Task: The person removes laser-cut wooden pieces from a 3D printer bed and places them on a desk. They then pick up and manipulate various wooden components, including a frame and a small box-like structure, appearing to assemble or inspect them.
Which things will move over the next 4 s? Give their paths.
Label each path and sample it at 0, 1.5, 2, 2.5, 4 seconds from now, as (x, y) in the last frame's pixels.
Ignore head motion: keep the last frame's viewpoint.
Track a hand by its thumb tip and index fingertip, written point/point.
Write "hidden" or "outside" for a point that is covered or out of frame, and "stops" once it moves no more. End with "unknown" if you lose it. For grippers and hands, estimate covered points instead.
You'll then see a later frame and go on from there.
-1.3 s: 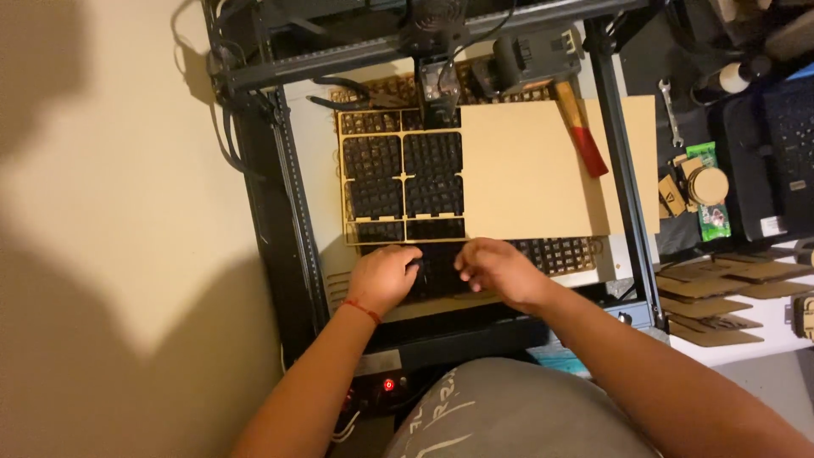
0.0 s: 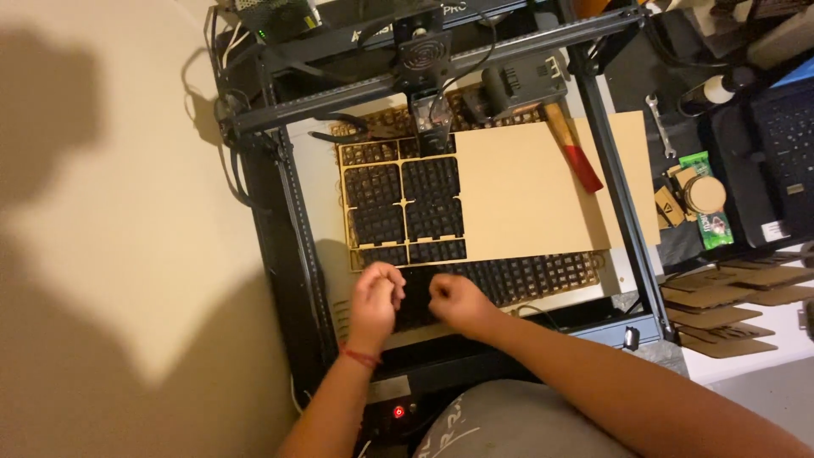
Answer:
thin laser-cut wooden lattice frame: (403, 204) (403, 204) (403, 204) (403, 204) (378, 241)
plain tan MDF sheet: (534, 188) (534, 188) (534, 188) (534, 188) (505, 206)
right hand: (432, 302)/(434, 302) outside outside outside (530, 243)/(531, 215)

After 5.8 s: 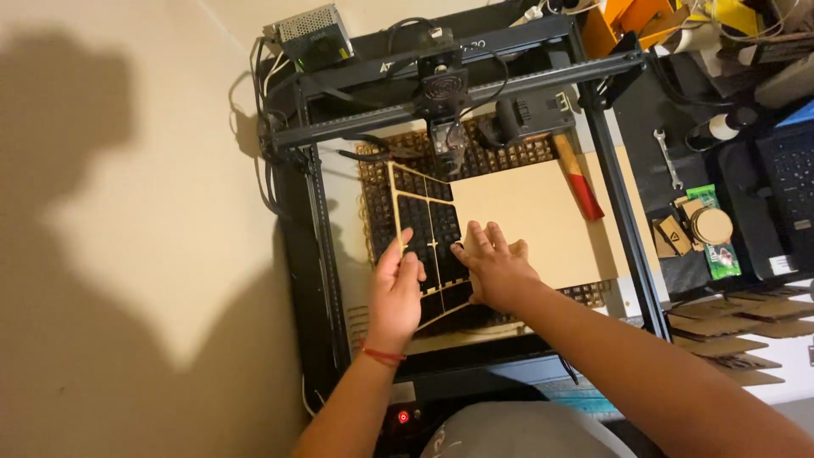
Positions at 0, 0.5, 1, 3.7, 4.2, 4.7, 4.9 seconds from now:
thin laser-cut wooden lattice frame: (431, 244) (424, 251) (413, 243) outside outside outside outside
left hand: (408, 256)/(411, 233) (376, 263)/(389, 253) (356, 250)/(368, 242) unknown
right hand: (472, 304)/(455, 249) (472, 303)/(463, 237) (471, 301)/(466, 235) outside outside outside outside

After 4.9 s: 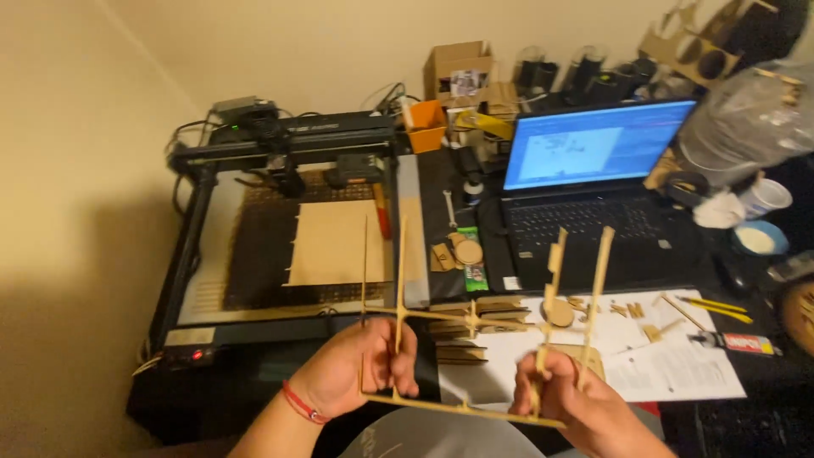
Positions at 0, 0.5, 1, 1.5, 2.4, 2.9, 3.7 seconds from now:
thin laser-cut wooden lattice frame: (472, 322) (439, 350) (420, 356) (431, 372) (427, 330) (458, 367) (598, 338)
left hand: (382, 329)/(415, 351) (400, 349)/(384, 375) (374, 342)/(341, 383) (334, 333)/(312, 375) (358, 290)/(397, 326) (423, 309)/(445, 350) (446, 397)/(429, 426)
right hand: (572, 378)/(522, 363) (547, 363)/(546, 386) (545, 373)/(550, 407) (583, 367)/(582, 422) (520, 348)/(497, 342) (493, 395)/(466, 397) (594, 350)/(560, 348)

